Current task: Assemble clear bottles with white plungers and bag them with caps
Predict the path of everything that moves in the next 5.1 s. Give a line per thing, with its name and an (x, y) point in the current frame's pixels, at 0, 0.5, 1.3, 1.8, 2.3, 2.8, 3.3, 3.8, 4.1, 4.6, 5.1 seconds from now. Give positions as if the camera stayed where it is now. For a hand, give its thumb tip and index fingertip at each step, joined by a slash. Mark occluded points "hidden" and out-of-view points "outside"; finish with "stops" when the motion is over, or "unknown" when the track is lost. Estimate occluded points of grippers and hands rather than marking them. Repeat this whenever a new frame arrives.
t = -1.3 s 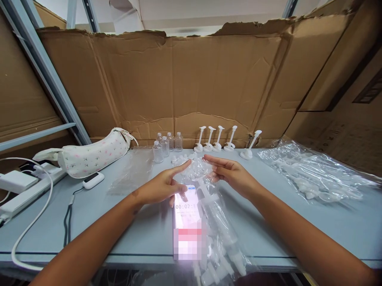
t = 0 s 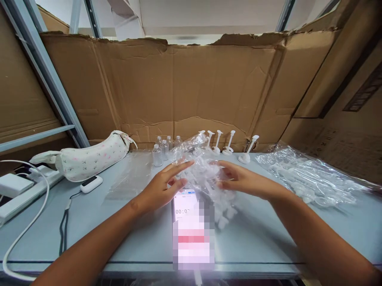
clear bag filled with pump bottle and caps: (209, 181) (292, 190) (300, 186) stops
clear ribbed bottle: (156, 156) (158, 156) (159, 165) (172, 177) (177, 180) (181, 189) (180, 186) (180, 185) (180, 183) (180, 194) (185, 190)
white nozzle tip: hidden hidden hidden (217, 153) (201, 177) (200, 182) (201, 181) (200, 181) (200, 179) (202, 182) (203, 184)
left hand: (186, 180)/(194, 163) (163, 157)/(164, 143) (165, 166)/(169, 151) (177, 167)/(180, 158) (187, 181)/(189, 172) (189, 192)/(195, 180) (187, 189)/(193, 178) (187, 190)/(193, 179) (187, 187)/(191, 177) (191, 182)/(194, 177) (195, 198)/(199, 184)
right hand: (218, 185)/(208, 165) (285, 177)/(285, 170) (219, 167)/(217, 163) (217, 157)/(212, 152) (202, 177)/(200, 172) (203, 175)/(205, 184) (202, 179)/(201, 181) (203, 179)/(205, 185) (203, 180)/(201, 180) (203, 181)/(206, 187) (203, 179)/(216, 191)

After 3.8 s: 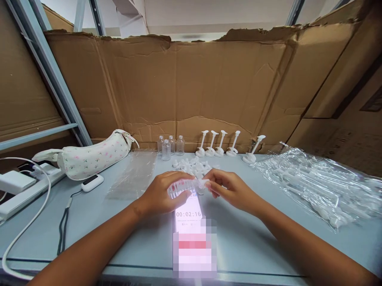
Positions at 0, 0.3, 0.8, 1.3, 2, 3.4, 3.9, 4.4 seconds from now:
clear ribbed bottle: (181, 188) (180, 185) (180, 196) (185, 193) (174, 176) (188, 169) (196, 186) (177, 160)
white nozzle tip: (202, 184) (202, 181) (204, 184) (205, 187) (187, 160) (160, 173) (173, 203) (149, 167)
white plunger: (254, 149) (254, 149) (254, 149) (254, 149) (256, 148) (214, 166) (215, 173) (202, 155)
left hand: (189, 192)/(194, 180) (188, 190)/(193, 179) (192, 184)/(195, 179) (196, 202)/(201, 187) (187, 174)/(182, 157) (190, 180)/(182, 163) (194, 200)/(203, 187) (178, 172)/(169, 154)
right hand: (205, 181)/(207, 188) (205, 182)/(203, 182) (205, 183)/(208, 190) (205, 181)/(219, 194) (256, 158)/(251, 150) (217, 165)/(214, 157) (218, 165)/(213, 166) (225, 163)/(217, 154)

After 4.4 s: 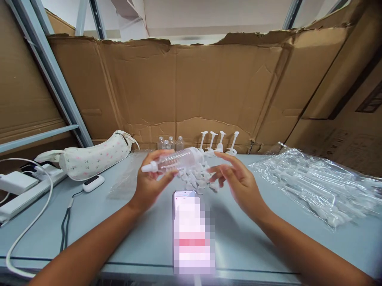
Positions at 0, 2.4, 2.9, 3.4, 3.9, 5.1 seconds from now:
clear ribbed bottle: (177, 160) (205, 161) (202, 172) (200, 179) (202, 188) (201, 225)
white nozzle tip: (149, 168) (183, 160) (175, 180) (177, 194) (177, 209) hidden
white plunger: (200, 156) (225, 161) (227, 166) (224, 168) (226, 168) (212, 181)
clear plastic bag: hidden hidden (134, 211) (152, 218) (168, 219) (206, 224)
right hand: (223, 164)/(215, 154) (225, 160)/(229, 161) (224, 162)/(226, 163) (223, 163)/(223, 164) (225, 167)/(230, 155) (219, 215)/(198, 173)

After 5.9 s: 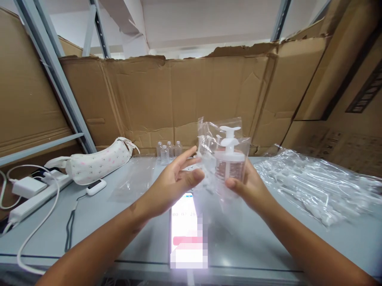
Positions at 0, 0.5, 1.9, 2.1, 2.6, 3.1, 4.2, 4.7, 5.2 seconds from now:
clear ribbed bottle: (230, 171) (203, 194) (200, 197) (199, 183) (203, 184) (204, 197) (201, 211) (228, 199) (239, 192)
white nozzle tip: hidden (215, 220) (201, 221) (201, 219) (201, 214) hidden hidden hidden hidden
white plunger: (230, 143) (194, 167) (200, 169) (201, 160) (205, 156) (205, 167) (199, 180) (213, 179) (221, 177)
clear plastic bag: (222, 167) (206, 202) (201, 203) (196, 195) (190, 192) (192, 199) (195, 199) (215, 189) (227, 189)
left hand: (202, 168)/(197, 146) (184, 164)/(190, 157) (184, 160)/(181, 153) (191, 171)/(185, 169) (193, 167)/(191, 176) (203, 178)/(193, 184) (201, 157)/(195, 143) (182, 148)/(180, 148) (169, 150)/(170, 156)
right hand: (223, 180)/(218, 152) (202, 184)/(198, 165) (200, 194)/(187, 185) (202, 183)/(190, 178) (207, 171)/(189, 170) (204, 183)/(188, 170) (205, 205)/(184, 181) (218, 193)/(204, 177) (229, 187)/(212, 175)

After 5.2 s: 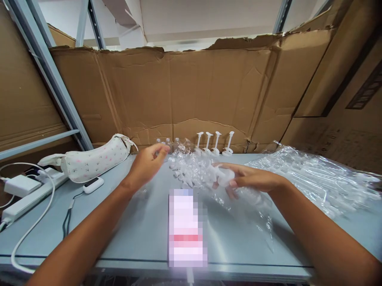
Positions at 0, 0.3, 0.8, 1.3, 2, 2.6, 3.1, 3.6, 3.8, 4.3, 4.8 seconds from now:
clear ribbed bottle: (240, 189) (243, 186) (239, 186) (233, 189) (229, 206) (227, 203) (228, 193) (226, 193) (226, 193) (224, 200) (221, 195)
white plunger: (221, 175) (225, 169) (221, 170) (215, 172) (210, 193) (209, 190) (212, 178) (210, 176) (209, 176) (206, 183) (208, 175)
clear plastic bag: (227, 187) (228, 181) (226, 181) (223, 190) (224, 211) (221, 207) (212, 192) (212, 189) (213, 193) (212, 198) (206, 182)
left hand: (168, 147)/(169, 154) (173, 170)/(179, 162) (178, 183)/(182, 177) (169, 180)/(171, 179) (171, 184)/(172, 181) (168, 167)/(167, 168) (173, 176)/(177, 174) (180, 185)/(183, 185) (174, 176)/(177, 177) (166, 162)/(168, 159) (191, 180)/(187, 185)
right hand: (230, 185)/(211, 172) (232, 175)/(217, 168) (227, 177)/(213, 167) (220, 182)/(206, 171) (216, 207)/(197, 192) (214, 202)/(200, 191) (217, 190)/(200, 168) (211, 187)/(199, 168) (208, 185)/(200, 170) (209, 196)/(196, 175) (205, 186)/(198, 163)

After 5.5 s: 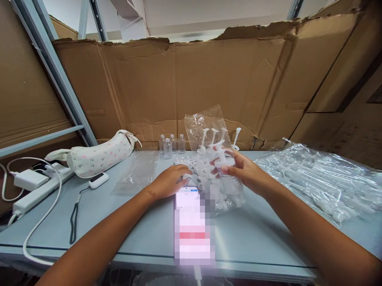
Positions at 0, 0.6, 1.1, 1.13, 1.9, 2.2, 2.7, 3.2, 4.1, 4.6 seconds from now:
clear ribbed bottle: (230, 180) (230, 185) (232, 193) (232, 193) (234, 207) (235, 205) (235, 204) (233, 181) (218, 179) (213, 186)
white nozzle tip: hidden (242, 206) (250, 213) (251, 213) (260, 222) (260, 220) (259, 220) (243, 199) (217, 201) (213, 205)
white plunger: (221, 157) (218, 162) (215, 171) (215, 171) (212, 189) (213, 186) (213, 185) (222, 158) (218, 153) (213, 160)
clear plastic bag: (215, 161) (216, 175) (220, 187) (220, 187) (223, 206) (223, 203) (223, 203) (217, 163) (212, 158) (207, 161)
bunch of small white caps: (215, 191) (222, 204) (228, 213) (229, 214) (241, 232) (240, 230) (240, 229) (221, 196) (201, 186) (198, 190)
left hand: (187, 180)/(193, 176) (179, 179)/(184, 177) (174, 172)/(178, 169) (174, 170)/(178, 166) (177, 173)/(176, 165) (175, 169)/(180, 160) (175, 169)/(179, 169) (168, 158)/(167, 156) (199, 188)/(197, 169) (199, 190)/(197, 172)
right hand: (219, 167)/(214, 151) (215, 169)/(212, 156) (213, 177)/(209, 173) (213, 178)/(209, 174) (213, 199)/(201, 188) (215, 198)/(200, 184) (216, 196)/(202, 184) (220, 165)/(216, 151) (212, 164)/(213, 151) (207, 170)/(208, 155)

